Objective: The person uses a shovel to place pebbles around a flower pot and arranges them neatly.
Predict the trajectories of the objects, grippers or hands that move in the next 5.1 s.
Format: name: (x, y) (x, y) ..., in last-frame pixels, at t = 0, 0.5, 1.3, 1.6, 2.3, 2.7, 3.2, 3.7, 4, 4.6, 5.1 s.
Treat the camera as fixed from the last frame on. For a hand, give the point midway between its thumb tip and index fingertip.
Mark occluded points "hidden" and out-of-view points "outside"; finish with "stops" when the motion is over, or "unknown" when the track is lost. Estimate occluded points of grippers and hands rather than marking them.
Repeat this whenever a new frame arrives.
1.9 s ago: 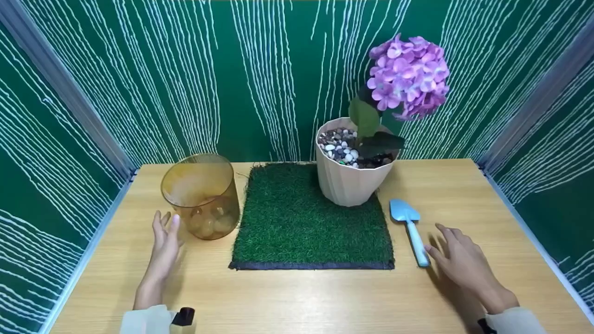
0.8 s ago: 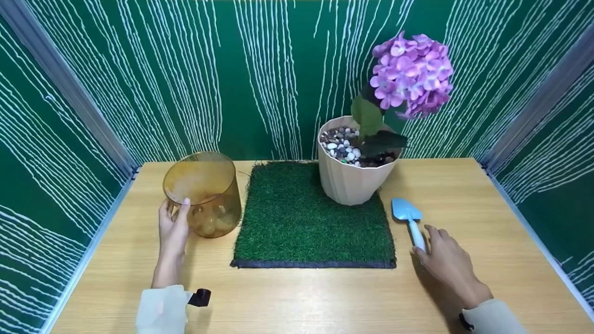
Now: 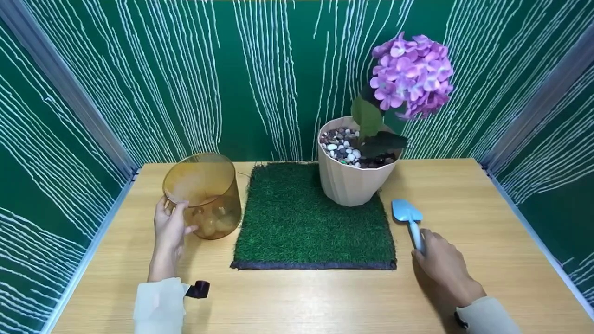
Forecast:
amber translucent container: (203, 196) (204, 196) (201, 206) (198, 211) (193, 225) (191, 231) (188, 242) (187, 249) (188, 249) (188, 262) (193, 276)
light blue shovel: (412, 225) (418, 224) (421, 223) (423, 223) (430, 222) (434, 221) (435, 219) (433, 220) (431, 220) (418, 225) (410, 229)
smooth beige pebble: hidden hidden hidden hidden hidden hidden hidden hidden hidden (186, 288) (188, 304)
left hand: (186, 197) (186, 196) (177, 204) (174, 208) (165, 223) (162, 229) (157, 238) (155, 245) (155, 244) (157, 252) (165, 261)
right hand: (431, 240) (440, 242) (444, 239) (448, 241) (458, 239) (464, 237) (465, 235) (465, 235) (466, 233) (454, 236) (445, 236)

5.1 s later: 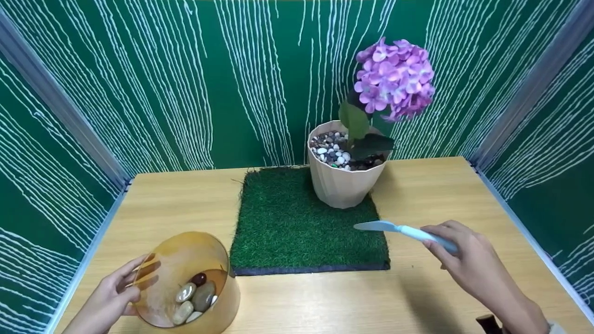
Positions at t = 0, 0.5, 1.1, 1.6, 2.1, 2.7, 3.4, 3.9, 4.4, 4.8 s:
amber translucent container: (187, 285) (190, 287) (204, 293) (228, 296) (251, 296) (280, 293) (298, 292) (305, 292) (316, 290) (323, 290)
light blue shovel: (400, 229) (400, 238) (398, 248) (391, 246) (393, 248) (391, 240) (391, 238) (392, 235) (372, 245) (361, 250)
smooth beige pebble: (183, 313) (184, 314) (196, 319) (218, 322) (237, 321) (260, 318) (273, 316) (280, 316) (288, 315) (294, 314)
left hand: (158, 271) (163, 272) (178, 274) (206, 274) (228, 275) (256, 271) (274, 269) (280, 268) (291, 265) (297, 265)
right hand: (434, 235) (430, 234) (423, 232) (413, 240) (418, 233) (417, 223) (420, 223) (423, 222) (400, 227) (379, 237)

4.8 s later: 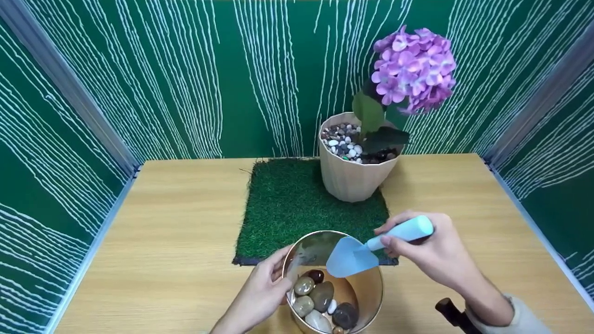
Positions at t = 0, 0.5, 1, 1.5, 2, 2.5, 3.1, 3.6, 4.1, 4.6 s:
light blue shovel: (373, 245) (350, 255) (341, 264) (338, 266) (334, 266) (332, 268) stops
right hand: (392, 232) (362, 244) (350, 252) (348, 253) (344, 253) (341, 254) stops

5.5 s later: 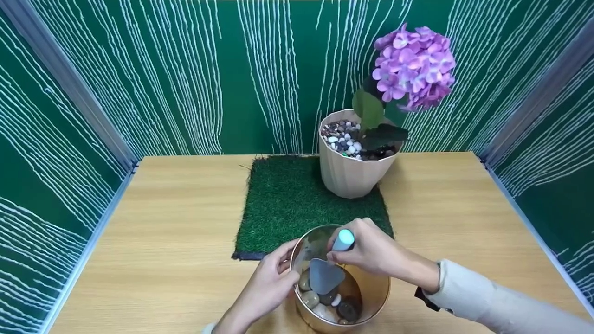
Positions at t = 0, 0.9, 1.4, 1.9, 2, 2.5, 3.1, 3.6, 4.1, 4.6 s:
light blue shovel: (331, 263) (329, 271) (324, 271) (323, 270) (323, 270) (323, 269) (325, 269) (324, 279) (334, 284) (339, 280)
smooth beige pebble: (310, 299) (310, 299) (308, 298) (307, 298) (307, 298) (307, 300) hidden hidden (319, 316) (319, 313)
right hand: (339, 254) (336, 264) (333, 263) (332, 260) (333, 260) (332, 260) (334, 256) (334, 264) (341, 271) (353, 261)

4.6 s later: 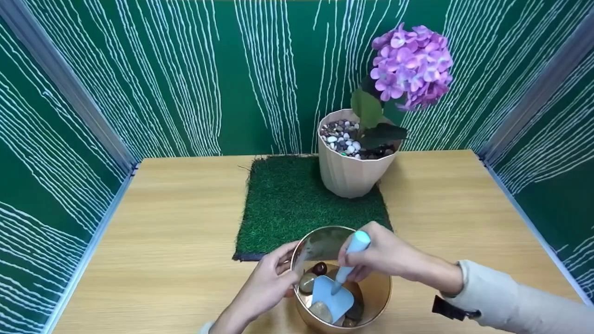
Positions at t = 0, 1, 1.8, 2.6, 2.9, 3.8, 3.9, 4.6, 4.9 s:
amber translucent container: (341, 278) (341, 278) (341, 279) (341, 279) (340, 278) (334, 279) (333, 279) (324, 274) (321, 273)
light blue shovel: (340, 279) (351, 275) (356, 274) (371, 253) (379, 240) (409, 212) (408, 212) (404, 213) (402, 210)
smooth beige pebble: (320, 313) (324, 309) (325, 306) (336, 280) (345, 262) (372, 226) (374, 224) (368, 223) (368, 218)
left hand: (314, 254) (315, 254) (317, 253) (314, 254) (314, 254) (307, 249) (306, 249) (298, 246) (296, 245)
right hand: (354, 261) (371, 252) (378, 245) (397, 225) (410, 213) (439, 191) (440, 191) (430, 196) (430, 195)

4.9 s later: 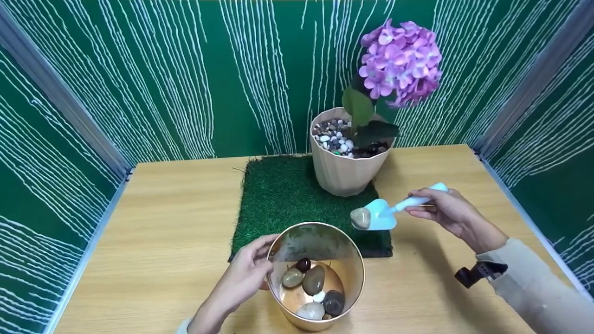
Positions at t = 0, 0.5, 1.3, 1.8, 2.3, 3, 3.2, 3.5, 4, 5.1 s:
light blue shovel: (396, 208) (392, 205) (389, 204) (390, 202) (410, 194) (403, 199) (394, 205) (373, 220) (353, 232) (338, 262)
right hand: (423, 192) (418, 190) (412, 191) (414, 188) (437, 179) (435, 179) (424, 185) (399, 199) (373, 215) (345, 254)

